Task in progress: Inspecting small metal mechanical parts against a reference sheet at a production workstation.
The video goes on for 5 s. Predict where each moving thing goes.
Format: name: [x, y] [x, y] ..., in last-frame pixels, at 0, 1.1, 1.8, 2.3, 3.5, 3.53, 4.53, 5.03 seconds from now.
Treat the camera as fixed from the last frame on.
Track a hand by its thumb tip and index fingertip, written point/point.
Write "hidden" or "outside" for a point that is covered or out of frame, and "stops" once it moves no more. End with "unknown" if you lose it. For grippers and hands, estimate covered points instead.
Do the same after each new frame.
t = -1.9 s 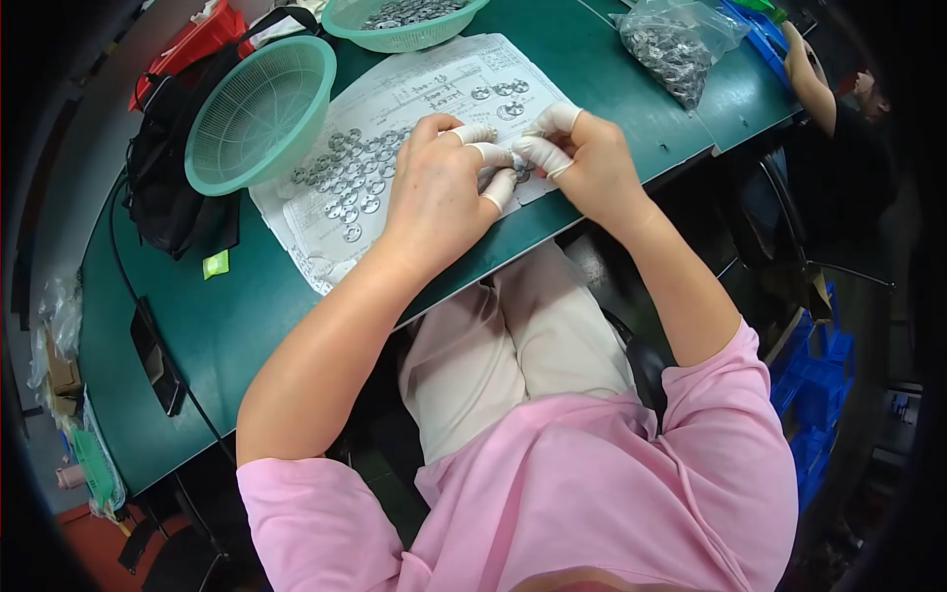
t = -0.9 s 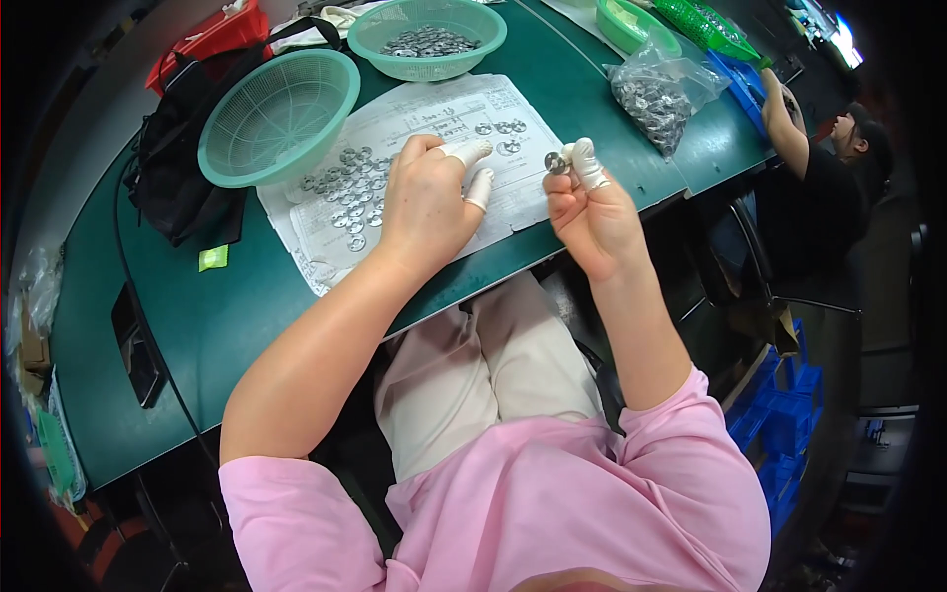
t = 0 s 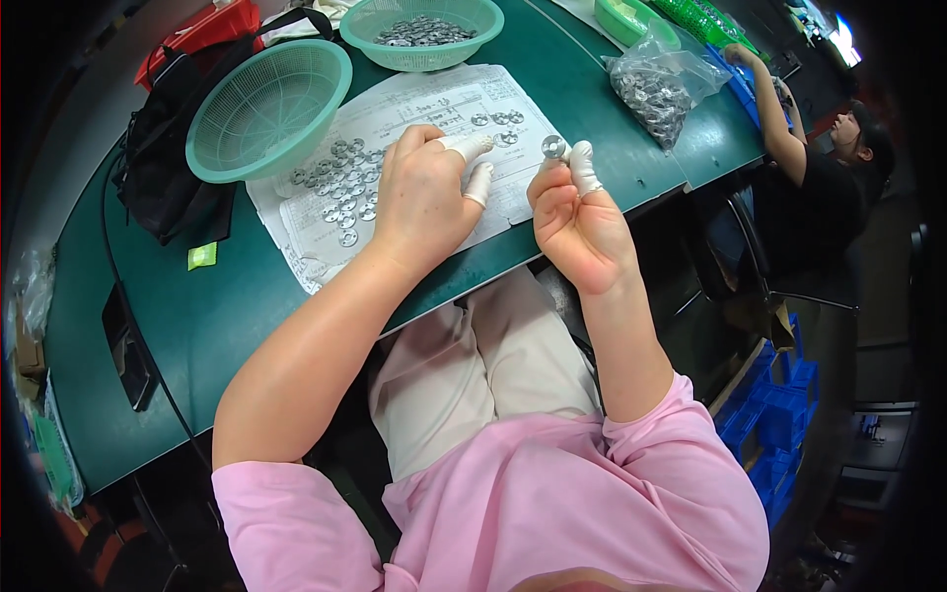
small round metal disc: [553, 147] hidden hidden hidden [535, 165] [536, 166] [581, 197] [587, 213]
left hand: [483, 173]/[486, 147] [498, 214]/[515, 200] [495, 212]/[515, 196] [494, 205]/[515, 189] [477, 180]/[488, 149] [477, 180]/[488, 149] [481, 183]/[492, 157] [486, 182]/[496, 157]
right hand: [589, 145]/[563, 152] [524, 177]/[538, 169] [515, 174]/[533, 170] [516, 166]/[533, 163] [575, 161]/[554, 162] [575, 161]/[554, 162] [592, 164]/[575, 171] [598, 179]/[577, 171]

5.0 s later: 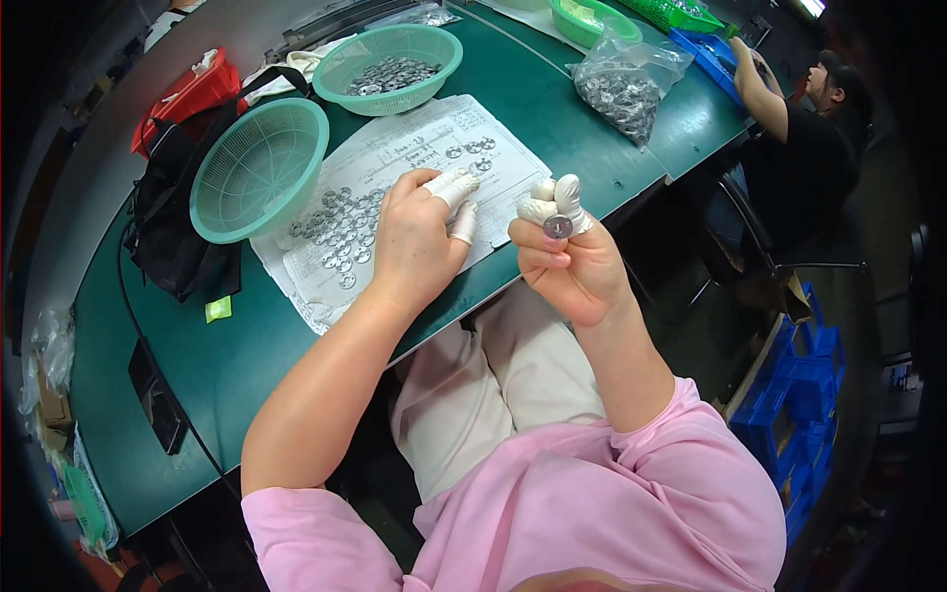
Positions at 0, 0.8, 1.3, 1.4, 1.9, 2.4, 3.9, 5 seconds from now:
left hand: [467, 211]/[473, 186] [489, 237]/[502, 208] [491, 239]/[500, 215] [492, 239]/[500, 214] [490, 238]/[499, 216] [489, 236]/[496, 214] [492, 235]/[504, 215] [514, 264]/[495, 239]
right hand: [564, 192]/[542, 188] [503, 196]/[516, 185] [503, 197]/[518, 187] [502, 195]/[517, 186] [504, 194]/[517, 184] [503, 194]/[516, 186] [501, 197]/[507, 191] [488, 211]/[495, 199]

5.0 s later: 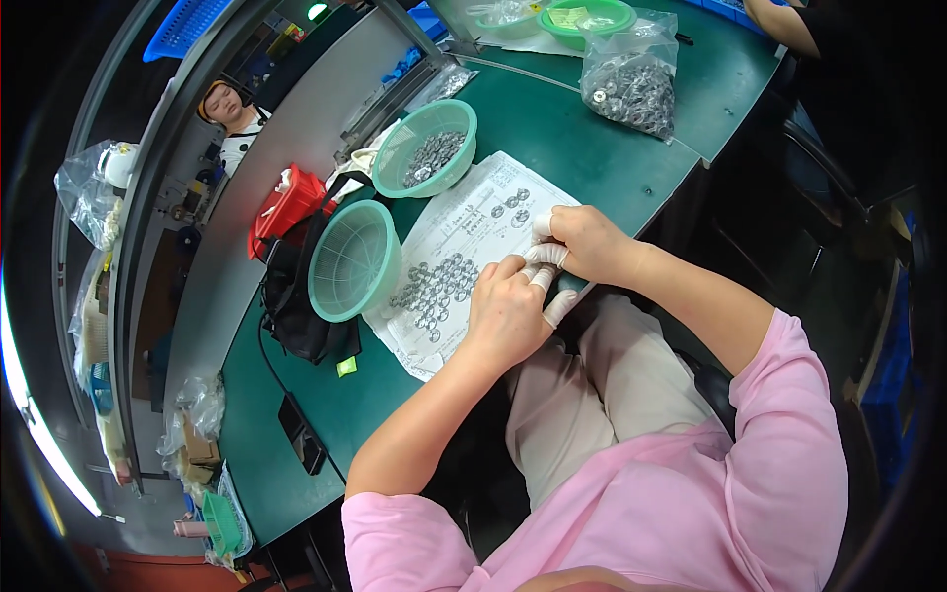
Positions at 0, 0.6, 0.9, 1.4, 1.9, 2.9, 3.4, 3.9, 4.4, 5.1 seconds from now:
left hand: [567, 295]/[548, 275] [558, 282]/[549, 273] [557, 276]/[548, 271] [555, 275]/[547, 271] [518, 246]/[523, 235] [476, 205]/[468, 195] [505, 210]/[498, 205] [433, 140]/[424, 141] [528, 213]/[514, 207] [409, 129]/[398, 131]
right hand: [536, 253]/[541, 240] [532, 246]/[536, 237] [533, 241]/[537, 235] [528, 221]/[539, 215] [527, 198]/[539, 202] [544, 187]/[546, 188] [547, 181]/[552, 187] unknown

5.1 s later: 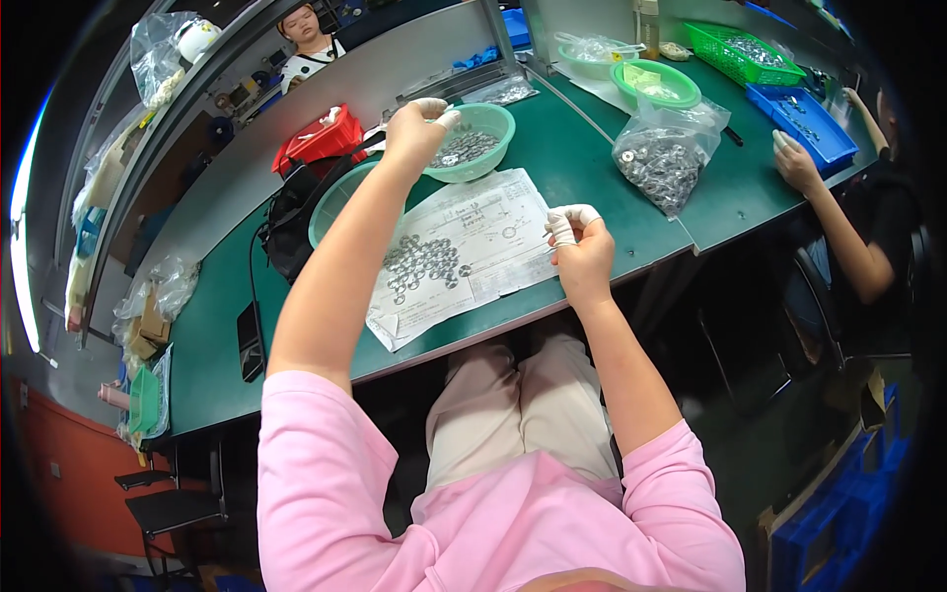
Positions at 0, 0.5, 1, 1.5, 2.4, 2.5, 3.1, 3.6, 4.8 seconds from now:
thin metal pin gauge: [546, 237] [548, 234] [548, 236] [547, 241] [526, 241] [525, 240] hidden hidden hidden
small bunch of metal discs: [442, 262] [443, 265] [494, 247] [499, 251] hidden hidden hidden hidden hidden
left hand: [456, 119]/[447, 116] [474, 306]/[453, 248] [509, 297]/[487, 235] [515, 273]/[506, 232] [509, 268]/[504, 259] [507, 266]/[503, 258] [503, 270]/[500, 258] [501, 267]/[499, 258] [502, 268]/[508, 255]
right hand: [549, 214]/[551, 219] [552, 214]/[554, 217] [553, 216]/[553, 221] [552, 224]/[554, 226] [522, 233]/[528, 235] [524, 231]/[531, 234] [517, 245]/[528, 244] [514, 246]/[526, 243] [524, 221]/[530, 225]

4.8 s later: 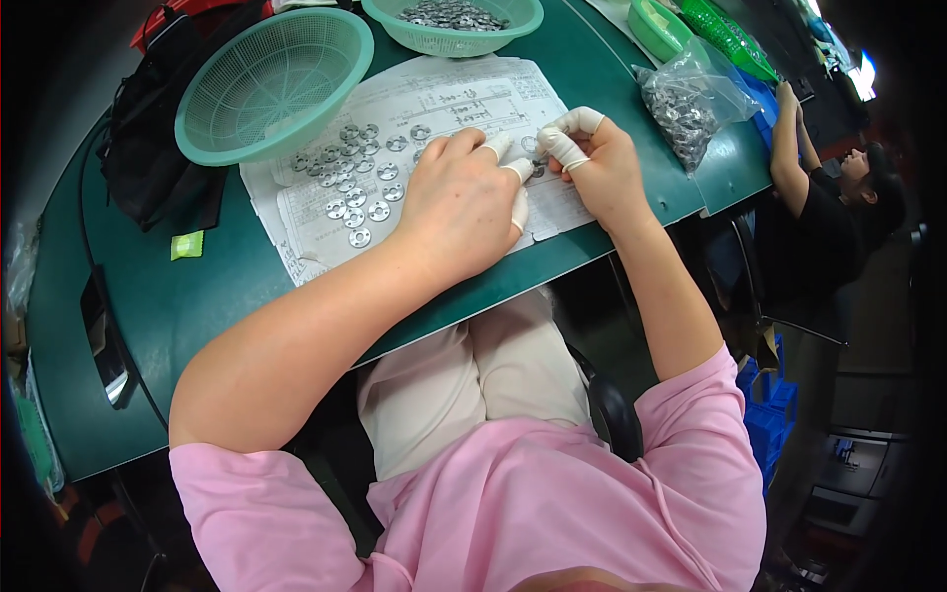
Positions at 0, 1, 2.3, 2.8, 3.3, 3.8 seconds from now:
left hand: [512, 194]/[514, 176] [512, 193]/[510, 174] [514, 191]/[505, 167] [506, 188]/[503, 165] [513, 202]/[530, 178] [523, 209]/[541, 184]
right hand: [540, 133]/[544, 140] [529, 142]/[539, 142] [513, 150]/[523, 143] [516, 146]/[520, 142] [548, 163]/[547, 153] [551, 165]/[558, 159]

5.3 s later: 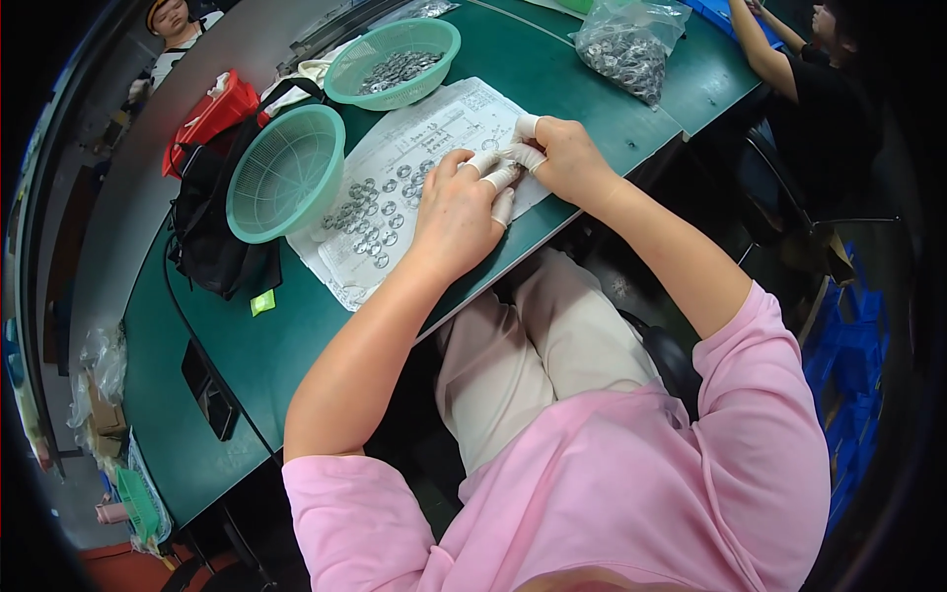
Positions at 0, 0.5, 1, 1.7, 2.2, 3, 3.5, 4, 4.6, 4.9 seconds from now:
small round metal disc: hidden [527, 130] [537, 122] [516, 171] hidden hidden hidden hidden hidden hidden
left hand: [506, 198]/[512, 175] [489, 178]/[482, 148] [489, 180]/[484, 151] [498, 186]/[499, 165] [503, 189]/[505, 173] stops
right hand: [516, 155]/[522, 147] [536, 106]/[535, 121] [561, 106]/[537, 117] [513, 158]/[525, 158] stops

